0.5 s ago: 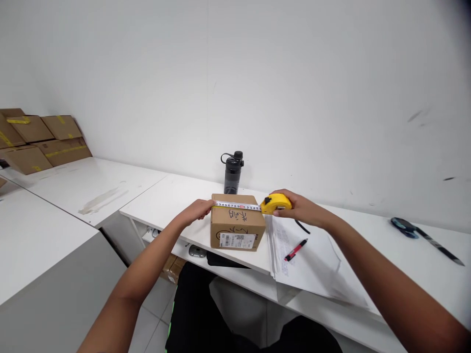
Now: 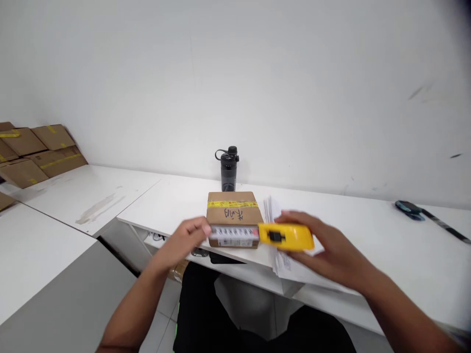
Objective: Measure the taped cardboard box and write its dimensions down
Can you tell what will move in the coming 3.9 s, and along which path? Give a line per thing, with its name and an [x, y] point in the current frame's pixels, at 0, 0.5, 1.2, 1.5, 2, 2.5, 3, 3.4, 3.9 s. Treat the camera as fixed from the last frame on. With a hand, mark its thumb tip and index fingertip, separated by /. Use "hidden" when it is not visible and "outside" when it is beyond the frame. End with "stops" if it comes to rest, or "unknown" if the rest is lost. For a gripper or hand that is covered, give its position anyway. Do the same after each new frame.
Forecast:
yellow tape measure: [286, 236] [295, 285] [285, 274] stops
red and black pen: [298, 241] [298, 241] [336, 254] [328, 250] [325, 248] [325, 246] [326, 245] [322, 240] [323, 240]
left hand: [211, 225]/[203, 240] [287, 284]/[290, 269] [293, 293]/[290, 264] [295, 292]/[289, 264] [296, 291]/[289, 264] stops
right hand: [282, 247]/[276, 214] [318, 323]/[311, 275] [300, 235]/[296, 245] [293, 239]/[300, 256] [292, 240]/[300, 257] [293, 240]/[304, 259] [295, 240]/[307, 259] [294, 238]/[311, 258] [295, 237]/[301, 255]

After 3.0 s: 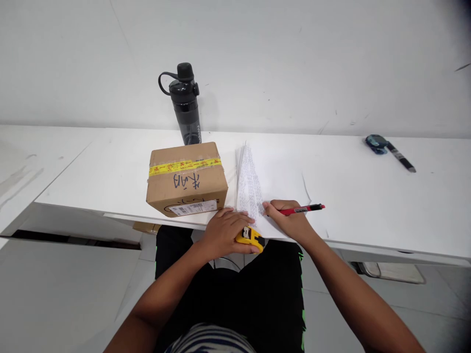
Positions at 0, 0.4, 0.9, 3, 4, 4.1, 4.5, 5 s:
cardboard box with yellow tape: [188, 179] [188, 179] [188, 179] [191, 188] [192, 183] [192, 183] [183, 190] [150, 193]
yellow tape measure: [251, 239] [251, 239] [250, 240] [237, 159] [193, 207] [194, 206] [221, 206] [242, 173]
red and black pen: [297, 210] [294, 207] [294, 206] [253, 195] stops
left hand: [260, 256]/[253, 226] [259, 255]/[254, 226] [260, 254]/[254, 226] [149, 177]/[153, 195] [187, 145]/[181, 155] [183, 141]/[178, 152] [204, 180]/[214, 174] [146, 227]/[124, 197]
right hand: [263, 204]/[273, 221] [262, 202]/[277, 220] [263, 200]/[267, 216] [243, 169]/[247, 141] [184, 221]/[187, 201] [186, 219]/[190, 199] [217, 209]/[237, 197] [226, 184]/[242, 161]

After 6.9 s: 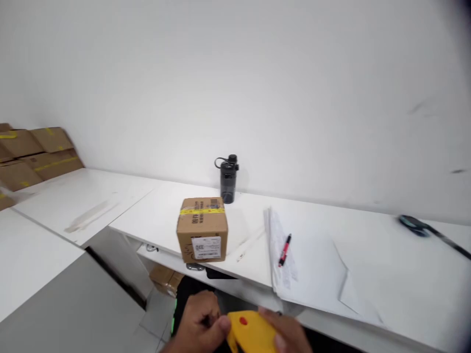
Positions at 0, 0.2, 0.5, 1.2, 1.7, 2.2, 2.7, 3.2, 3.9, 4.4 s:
yellow tape measure: [252, 333] [275, 326] [279, 247] [284, 232] stops
red and black pen: [285, 250] [285, 250] [285, 250] [300, 267] [338, 284] [336, 282] [337, 282] stops
left hand: [219, 319]/[211, 331] [247, 335]/[262, 313] [274, 233]/[278, 243] [291, 225]/[281, 231] stops

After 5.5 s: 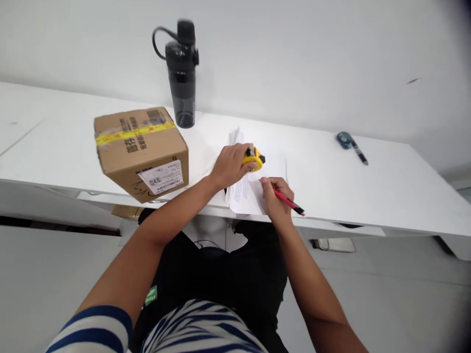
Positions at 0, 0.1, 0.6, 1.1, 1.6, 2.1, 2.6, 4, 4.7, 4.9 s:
cardboard box with yellow tape: [143, 153] [143, 153] [143, 153] [143, 153] [143, 153] [143, 153] [143, 153] [143, 153] [203, 175] [206, 170]
yellow tape measure: [253, 159] [248, 155] [231, 240] [177, 258] [183, 118] [187, 121] [206, 109] [204, 86] [182, 123] [179, 143]
red and black pen: [285, 199] [270, 181] [261, 186] [249, 191] stops
left hand: [258, 160]/[253, 146] [256, 163]/[249, 146] [246, 280]/[224, 218] [141, 305]/[139, 252] outside [96, 153]/[111, 177] [114, 137]/[113, 163] [168, 27]/[196, 90] [136, 193]/[149, 160] [182, 184]/[154, 155]
right hand: [264, 179]/[262, 181] [262, 179]/[267, 169] [258, 177]/[271, 167] [178, 290]/[183, 208] [176, 128]/[189, 96] [180, 121]/[178, 97] [199, 107]/[196, 84] [206, 116]/[213, 60] [191, 131]/[188, 113] [183, 155]/[179, 132]

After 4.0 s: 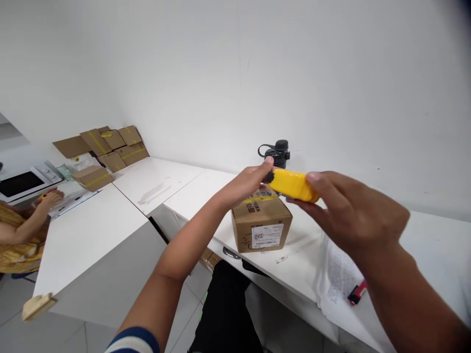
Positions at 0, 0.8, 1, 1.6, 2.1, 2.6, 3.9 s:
cardboard box with yellow tape: [261, 221] [280, 239] [280, 232] [271, 219] [275, 222] [301, 227] [292, 235]
yellow tape measure: [292, 184] [274, 198] [269, 209] hidden hidden hidden [284, 205]
left hand: [275, 164]/[287, 182] [234, 234]/[244, 214] [266, 240]/[248, 211] [277, 246]/[256, 214] [274, 237]/[268, 213] [269, 230]/[260, 207] [270, 227]/[269, 207]
right hand: [292, 199]/[299, 175] [280, 205]/[279, 191] [270, 219]/[270, 202] unknown

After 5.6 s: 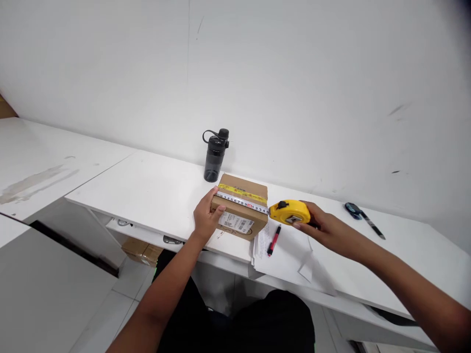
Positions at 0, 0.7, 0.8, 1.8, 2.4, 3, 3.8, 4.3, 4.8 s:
cardboard box with yellow tape: [241, 206] [237, 204] [238, 204] [219, 187] stops
yellow tape measure: [290, 212] [279, 208] [277, 207] [282, 286] [271, 221] [260, 218] [260, 223] [259, 219] [260, 219]
red and black pen: [274, 240] [274, 240] [274, 240] [274, 240] [324, 256] [293, 247] stops
left hand: [223, 206]/[217, 189] [220, 208]/[214, 191] [221, 209]/[215, 192] [290, 304]/[285, 255] [275, 212]/[269, 205] [264, 213]/[264, 204] [266, 217]/[260, 210] [265, 214]/[267, 206] [264, 213]/[270, 205]

